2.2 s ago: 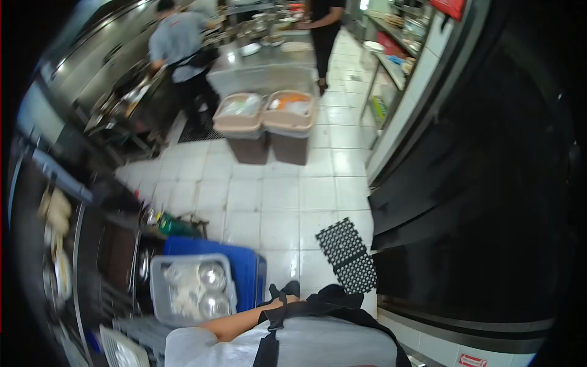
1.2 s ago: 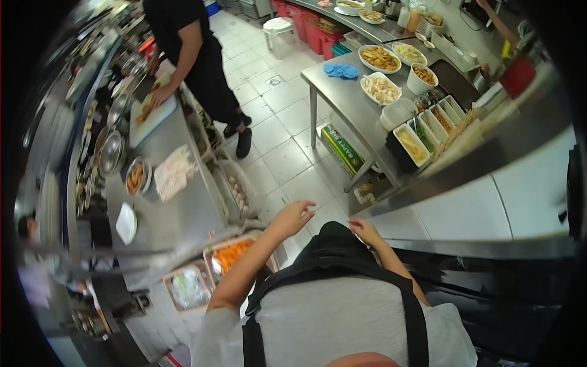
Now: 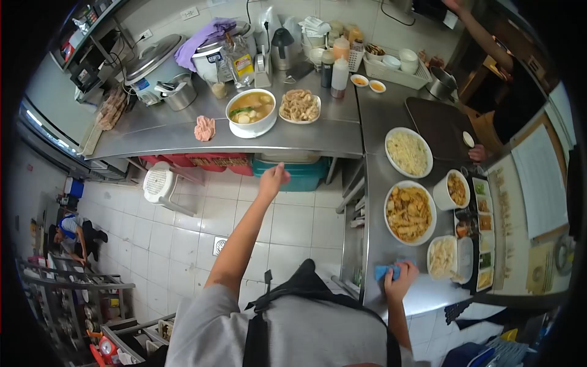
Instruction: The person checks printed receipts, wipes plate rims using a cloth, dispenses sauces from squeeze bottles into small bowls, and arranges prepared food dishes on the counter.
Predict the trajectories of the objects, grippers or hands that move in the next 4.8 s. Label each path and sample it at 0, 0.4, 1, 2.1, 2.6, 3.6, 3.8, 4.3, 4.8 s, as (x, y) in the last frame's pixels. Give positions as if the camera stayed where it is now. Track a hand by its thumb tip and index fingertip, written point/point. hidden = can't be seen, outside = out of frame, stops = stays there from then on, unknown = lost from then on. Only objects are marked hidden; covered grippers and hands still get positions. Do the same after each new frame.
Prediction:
blue cloth: (387, 272) (367, 272) (349, 180) (342, 129) stops
curled printed receipt: hidden hidden hidden hidden (246, 8) (91, 193) (104, 191) (75, 254) (42, 246)
left hand: (282, 164)/(286, 171) (284, 117)/(285, 117) (291, 113)/(292, 118) (309, 60)/(312, 65) (247, 1)/(248, 0) (90, 186)/(91, 177) (103, 187)/(108, 182) (74, 260)/(75, 260) (42, 276)/(39, 280)
right hand: (397, 267)/(398, 267) (367, 271)/(373, 276) (361, 166)/(353, 163) outside outside (112, 81)/(115, 79) (103, 186)/(103, 185) (73, 251)/(74, 253) (42, 242)/(41, 242)

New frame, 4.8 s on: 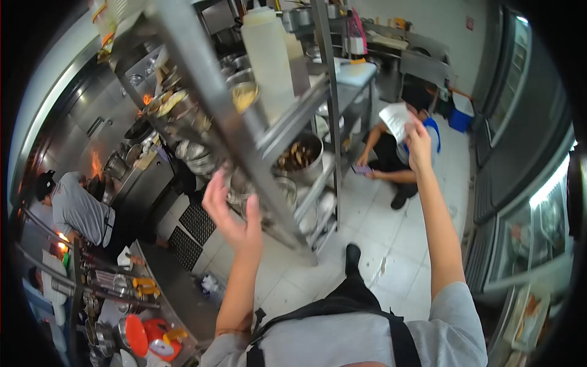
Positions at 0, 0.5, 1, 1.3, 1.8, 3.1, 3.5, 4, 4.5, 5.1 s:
curled printed receipt: (397, 120) outside hidden hidden hidden hidden hidden hidden hidden hidden
left hand: (251, 196)/(222, 177) (267, 154)/(220, 176) (247, 175)/(215, 194) (276, 285)/(267, 278) outside unknown
right hand: (408, 125)/(406, 115) outside outside (388, 101)/(403, 118) outside outside unknown

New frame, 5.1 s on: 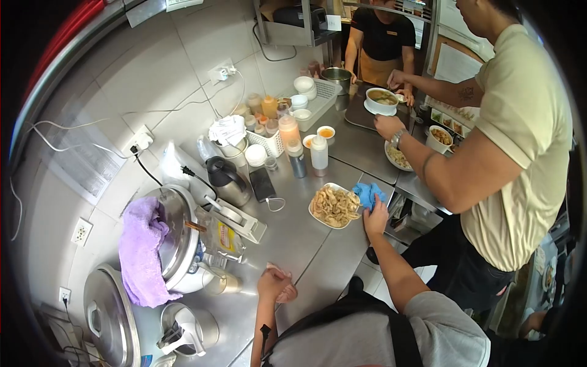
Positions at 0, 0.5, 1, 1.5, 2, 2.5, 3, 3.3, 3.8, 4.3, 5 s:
pink cloth: (283, 285) (282, 281) (282, 283) (282, 290) (279, 303) (279, 303) (279, 303) (279, 303) (276, 292) (273, 280) (282, 307)
white paper tub of fried pieces: (439, 139) (439, 139) (439, 139) (439, 139) (439, 139) (439, 139) (439, 137) (439, 139) (439, 138) (388, 121) (272, 252)
left hand: (289, 276)/(281, 279) (288, 274)/(281, 279) (287, 274)/(280, 277) (283, 272)/(279, 274) (278, 246)/(274, 250) (276, 243)/(273, 249) (276, 242)/(274, 248) (275, 243)/(273, 250) (273, 246)/(272, 250) (280, 269)/(276, 270) (268, 300)/(265, 302)
right hand: (368, 209)/(376, 196) (370, 202)/(376, 202) (370, 202)/(375, 201) (375, 206)/(378, 197) (394, 182)/(392, 180) (400, 162)/(397, 165) (446, 141)/(445, 144) (442, 144)/(442, 147) (447, 144)/(445, 144) (412, 129)/(405, 126) (296, 242)/(294, 243)

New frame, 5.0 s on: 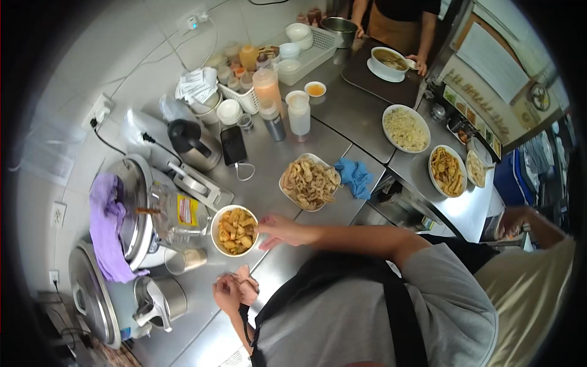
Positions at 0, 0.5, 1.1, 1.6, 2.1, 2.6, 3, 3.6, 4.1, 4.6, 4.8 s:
long printed receipt: hidden hidden hidden outside outside (350, 117) (350, 117) (349, 118) (348, 118) outside outside
left hand: (230, 280)/(227, 280) (293, 184)/(290, 183) (376, 123)/(365, 104) (346, 64)/(332, 48) (342, 106)/(344, 94) (344, 124)/(341, 112) (345, 126)/(337, 105) (345, 128)/(338, 112) (344, 127)/(336, 109) (366, 147)/(367, 129) (359, 160)/(359, 141)
right hand: (256, 230)/(256, 226) (359, 167)/(359, 162) (409, 2)/outside outside outside (361, 122)/(360, 116) (353, 118)/(354, 117) (354, 117)/(356, 117) (349, 117)/(351, 115) outside outside

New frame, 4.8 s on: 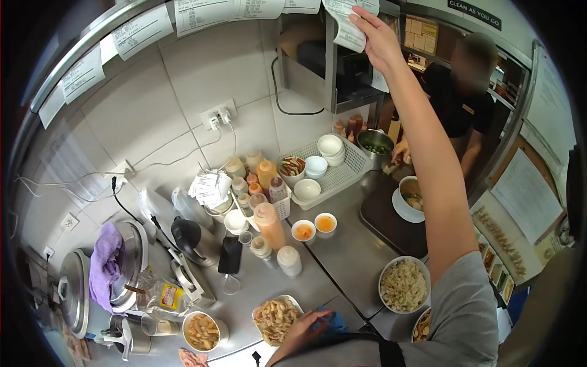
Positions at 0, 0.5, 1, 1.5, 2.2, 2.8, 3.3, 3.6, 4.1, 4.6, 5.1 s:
blue cloth: (333, 323) (333, 323) (333, 323) (333, 323) (333, 323) (333, 323) (333, 323) (333, 323) (335, 323) (384, 344) (350, 308)
long printed receipt: (349, 22) (337, 11) (337, 11) (355, 21) outside (335, 2) (334, 3) (338, 2) hidden hidden hidden
short printed receipt: hidden (368, 7) (387, 10) (387, 10) (387, 10) (387, 10) outside (371, 8) hidden hidden hidden
left hand: (325, 325)/(329, 311) (330, 320)/(334, 308) (336, 314)/(344, 298) (346, 313)/(350, 299) (344, 319)/(355, 304) (349, 322)/(356, 307) (341, 326)/(351, 313) (342, 341)/(340, 339) (340, 360)/(345, 358) (385, 302)/(382, 300) (223, 341)/(214, 329)
right hand: (355, 15)/(355, 13) (380, 11)/(379, 9) (400, 10)/(399, 9) (365, 18)/(361, 7) (350, 8)/(346, 2) (352, 5)/outside (362, 1)/outside (346, 268)/(343, 263) (347, 325)/(353, 321) (388, 348)/(396, 341) (345, 312)/(352, 300)

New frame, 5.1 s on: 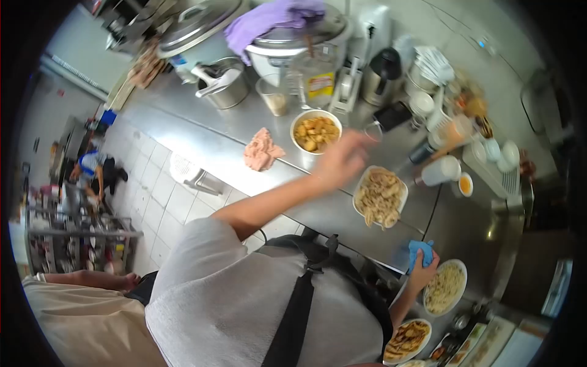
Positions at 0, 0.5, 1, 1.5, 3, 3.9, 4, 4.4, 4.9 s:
blue cloth: (420, 253) (418, 251) (418, 251) (418, 251) (418, 251) (418, 251) (418, 251) (418, 251) (409, 264)
white rice paddle: (221, 82) (222, 79) (211, 77) (451, 181) (461, 295) (461, 313) (461, 301) (391, 175) (223, 78)
left hand: (361, 158)/(372, 142) (209, 90)/(208, 87) (197, 106)/(195, 94) (402, 236)/(412, 211) (440, 277)/(438, 272) (438, 277)/(428, 280) (437, 286)/(431, 290) (361, 207)/(366, 198) (213, 71)/(219, 71)
right hand: (420, 251)/(431, 251) (419, 229)/(434, 220) (408, 225)/(414, 219) (414, 233)/(443, 227) (451, 314)/(460, 307) (452, 334)/(457, 324) (445, 324)/(456, 315) (373, 251)/(385, 229) (406, 266)/(411, 262)

